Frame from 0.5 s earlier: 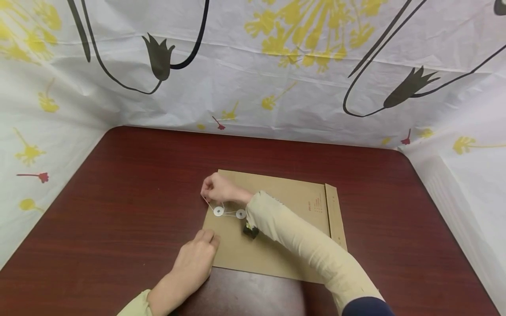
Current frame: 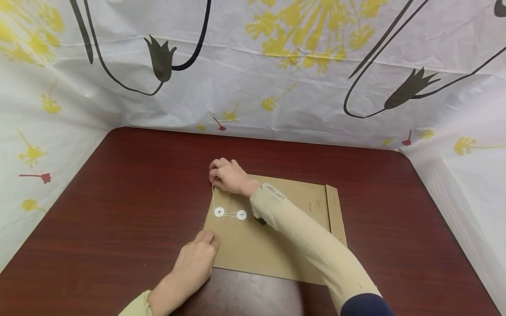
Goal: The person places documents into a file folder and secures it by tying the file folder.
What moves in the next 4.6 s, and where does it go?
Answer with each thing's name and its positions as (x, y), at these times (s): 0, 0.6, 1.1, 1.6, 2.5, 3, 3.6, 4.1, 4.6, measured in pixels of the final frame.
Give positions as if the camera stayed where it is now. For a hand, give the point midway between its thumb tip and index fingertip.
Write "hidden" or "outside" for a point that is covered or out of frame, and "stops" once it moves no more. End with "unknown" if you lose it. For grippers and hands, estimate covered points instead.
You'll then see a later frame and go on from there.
white closure string: (214, 204) (214, 198) (214, 198) (216, 201) (229, 208) (241, 210) (235, 209) stops
left hand: (217, 245) (221, 244) (221, 244) (226, 180) (239, 190) (261, 208) (266, 223) (227, 220) (229, 218)
right hand: (217, 183) (236, 185) (241, 181) (244, 181) stops

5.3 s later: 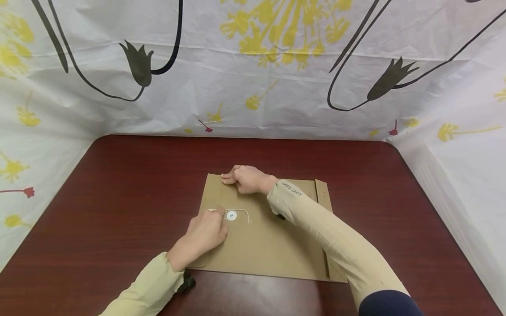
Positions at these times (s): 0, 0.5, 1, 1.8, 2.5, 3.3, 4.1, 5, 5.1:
left hand: (228, 221) (241, 224) (244, 228) (248, 228) (245, 230) (237, 234) (236, 227) (229, 229) (227, 229)

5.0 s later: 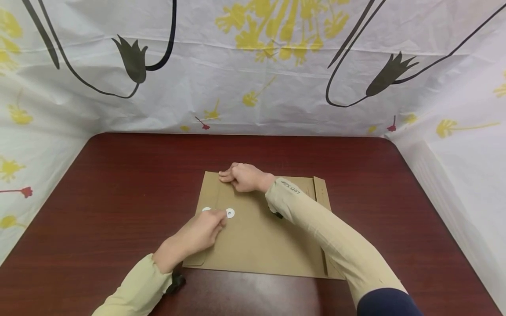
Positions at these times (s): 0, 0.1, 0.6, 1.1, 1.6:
white closure string: (224, 213) (223, 213) (220, 214) (215, 218) (213, 218)
left hand: (227, 228) (224, 227) (221, 222) (216, 222) (206, 244)
right hand: (230, 179) (230, 179) (226, 183) (224, 218) (223, 218)

